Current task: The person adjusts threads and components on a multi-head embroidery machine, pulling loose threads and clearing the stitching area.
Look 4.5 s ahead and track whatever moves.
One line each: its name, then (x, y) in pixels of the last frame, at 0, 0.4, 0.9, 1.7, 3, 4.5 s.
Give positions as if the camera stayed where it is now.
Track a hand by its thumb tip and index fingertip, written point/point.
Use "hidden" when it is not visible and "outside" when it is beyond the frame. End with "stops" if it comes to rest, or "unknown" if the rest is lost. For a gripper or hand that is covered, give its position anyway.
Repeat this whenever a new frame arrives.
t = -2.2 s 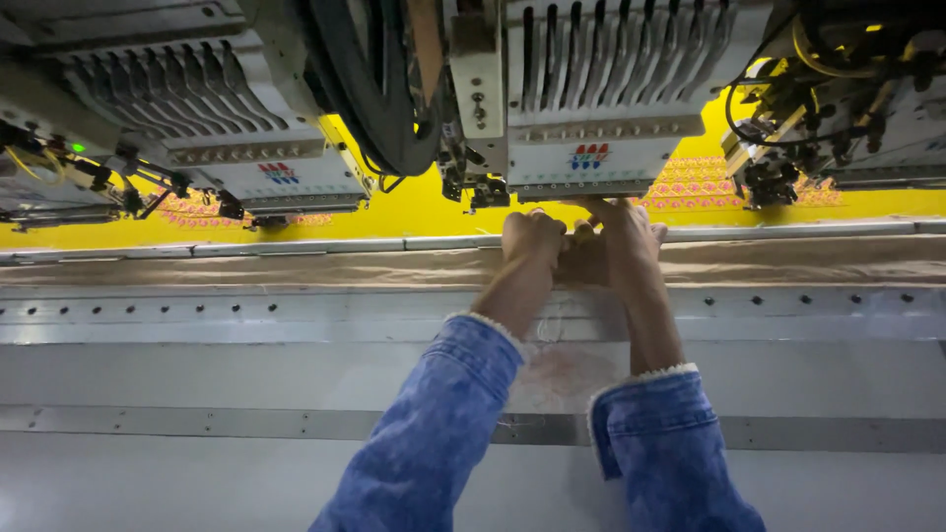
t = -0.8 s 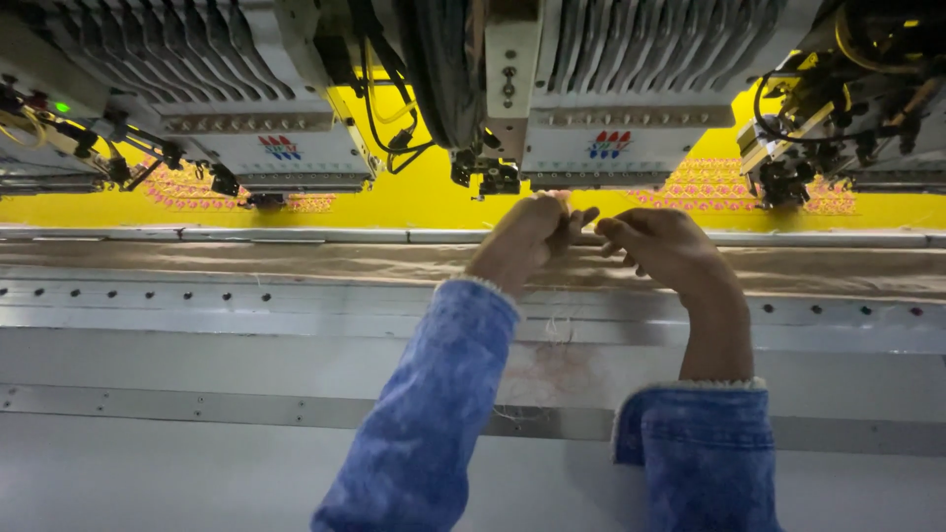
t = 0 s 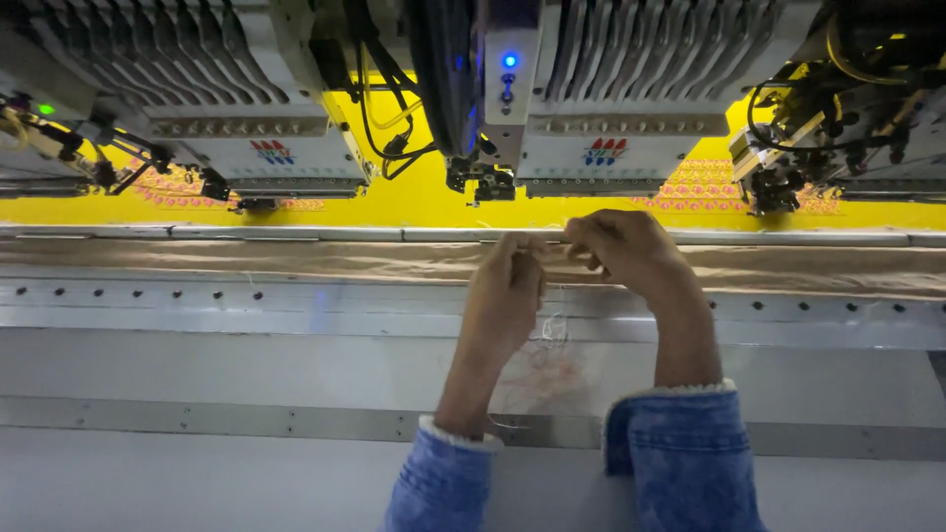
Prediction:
thin pale embroidery thread: (550, 241) (560, 275) (559, 300) (579, 249) (663, 196) (625, 204)
left hand: (528, 255)/(548, 254) (543, 299)/(560, 308) (549, 277)/(572, 287) (601, 362)/(616, 387) (582, 353)/(594, 363) (574, 352)/(597, 365)
right hand: (578, 227)/(571, 233) (569, 238)/(558, 242) (523, 504)/(507, 516) (587, 241)/(582, 249) (671, 196)/(669, 198) (628, 207)/(627, 215)

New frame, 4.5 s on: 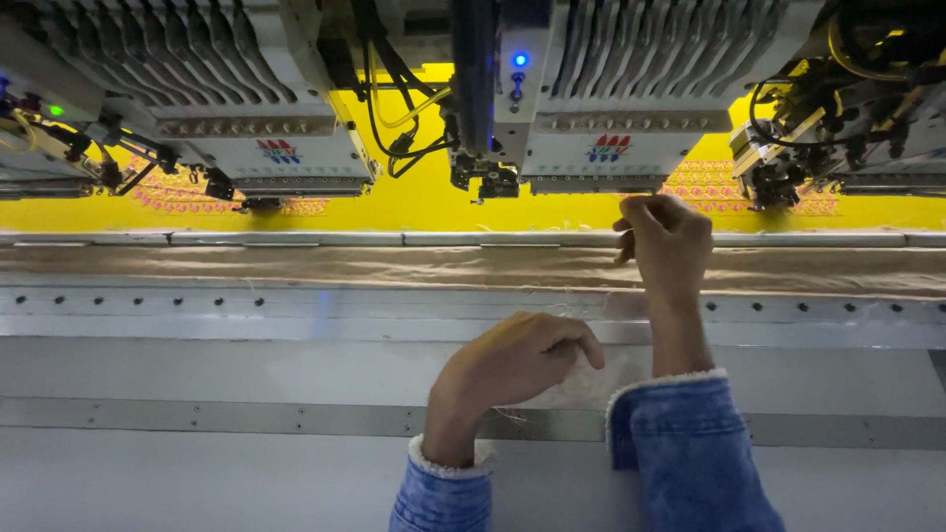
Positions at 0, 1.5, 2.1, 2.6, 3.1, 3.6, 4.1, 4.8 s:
thin pale embroidery thread: (624, 199) (642, 196) (624, 217) (586, 147) (589, 150) (578, 180) (588, 149) (584, 189)
left hand: (576, 345)/(599, 357) (608, 300)/(621, 317) (564, 285)/(581, 303) (560, 295)/(576, 310) (560, 297)/(577, 314) (559, 299)/(574, 313) stops
right hand: (628, 202)/(626, 210) (647, 195)/(650, 200) (642, 212)/(630, 211) (592, 163)/(594, 137) (591, 165)/(591, 154) (591, 183)/(584, 180) (592, 168)/(590, 143) (590, 190)/(590, 186)

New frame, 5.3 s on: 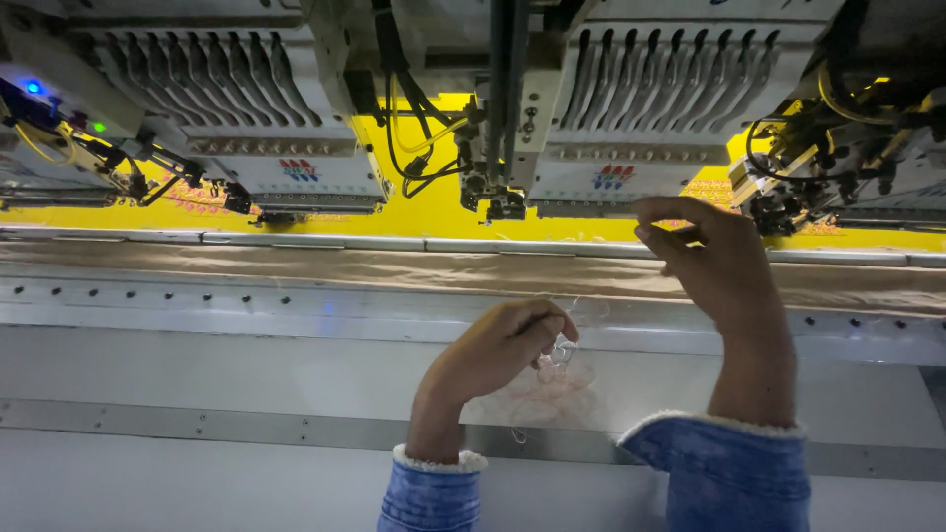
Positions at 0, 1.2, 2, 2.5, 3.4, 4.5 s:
thin pale embroidery thread: (636, 222) (612, 211) (594, 203) (556, 297) (564, 346) (564, 346)
left hand: (556, 321)/(573, 344) (560, 306)/(578, 316) (597, 199)/(597, 193) (538, 268)/(558, 275) (512, 254)/(516, 252) (529, 189)/(522, 176)
right hand: (641, 231)/(636, 218) (625, 202)/(619, 216) (608, 221)/(602, 214) (640, 295)/(629, 285) (590, 296)/(582, 284) (580, 326)/(581, 309)

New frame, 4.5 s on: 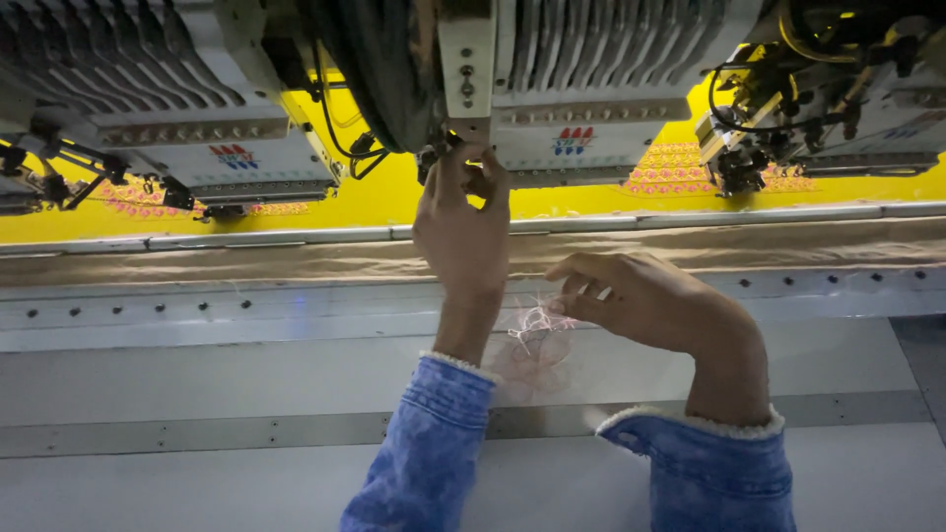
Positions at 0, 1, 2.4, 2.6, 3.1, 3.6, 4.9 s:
left hand: (489, 161)/(479, 148) (449, 219)/(443, 212) (371, 237)/(385, 234) (369, 237)/(385, 237) (408, 241)/(416, 236) (419, 238)/(427, 239) (422, 241)/(427, 238)
right hand: (552, 302)/(553, 284) (543, 250)/(532, 249) (515, 146)/(517, 142) (518, 151)/(518, 146) (526, 156)/(524, 150) (508, 142)/(516, 146) (497, 199)/(488, 174)

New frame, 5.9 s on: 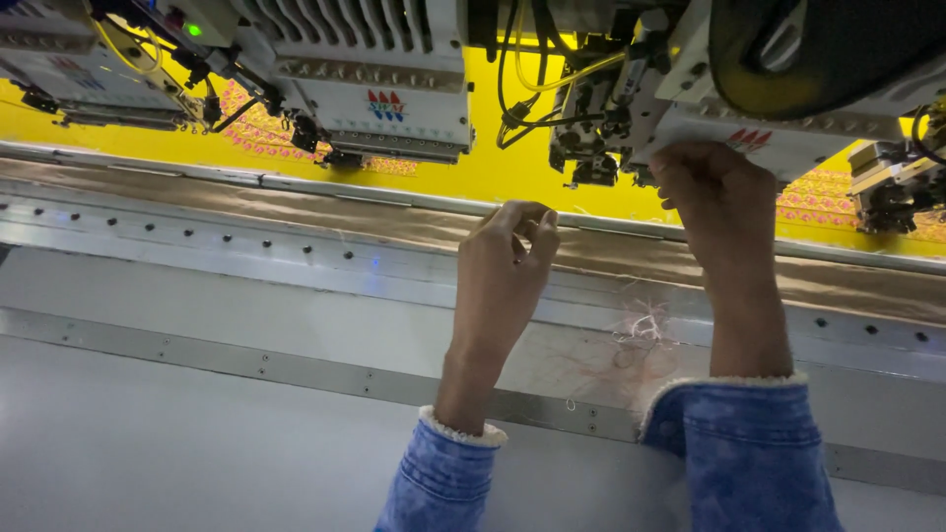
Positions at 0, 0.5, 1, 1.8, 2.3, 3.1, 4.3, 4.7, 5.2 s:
thin pink thread strand: hidden hidden hidden hidden hidden hidden (479, 362) (465, 271) (472, 239)
left hand: (555, 224)/(553, 213) (554, 220)/(550, 210) (550, 220)/(546, 207) (540, 219)/(538, 207) (562, 241)/(568, 224) (530, 501)/(512, 420) (465, 380)/(473, 369) (426, 290)/(434, 285) (412, 243)/(418, 236)
right hand: (661, 163)/(656, 165) (630, 184)/(624, 174) (621, 235)/(618, 199) (694, 224)/(683, 176) (681, 262)/(662, 245) (526, 478)/(518, 423) (494, 365)/(486, 348) (494, 262)/(496, 247) (521, 241)/(521, 223)

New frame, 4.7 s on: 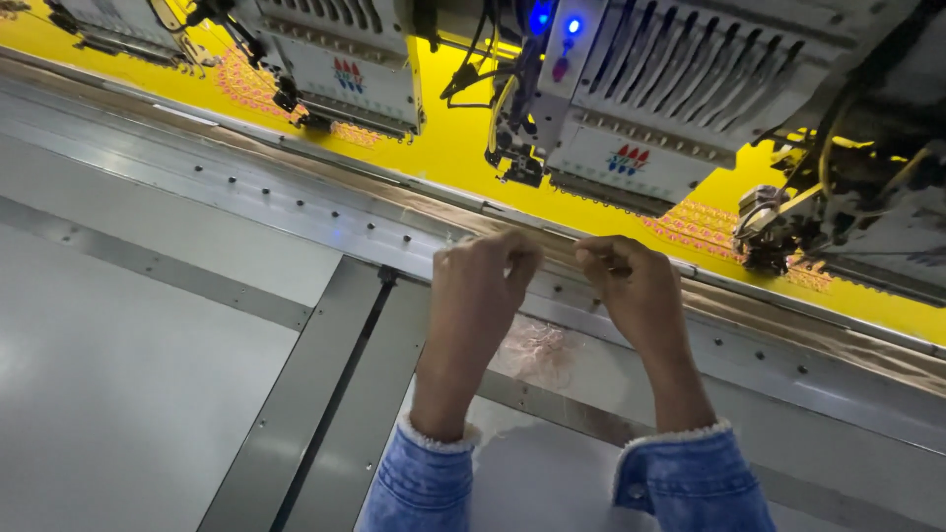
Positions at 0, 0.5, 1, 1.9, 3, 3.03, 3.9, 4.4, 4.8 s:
thin pink thread strand: (559, 251) (563, 230) (571, 266) (563, 250) (588, 227) (589, 227) (583, 229) (574, 281) (573, 323)
left hand: (536, 256)/(539, 255) (529, 220)/(531, 217) (538, 319)/(545, 310) (526, 281)/(528, 265) (578, 207)/(575, 199) (579, 206)/(575, 198) (568, 227)/(565, 223) (579, 325)/(581, 320) (565, 278)/(573, 271)
right hand: (579, 250)/(577, 242) (594, 242)/(595, 229) (594, 213)/(593, 210) (594, 223)/(599, 216) (599, 227)/(598, 220) (599, 226)/(598, 219) (599, 222)/(599, 215) (582, 245)/(569, 233) (584, 398)/(563, 415)

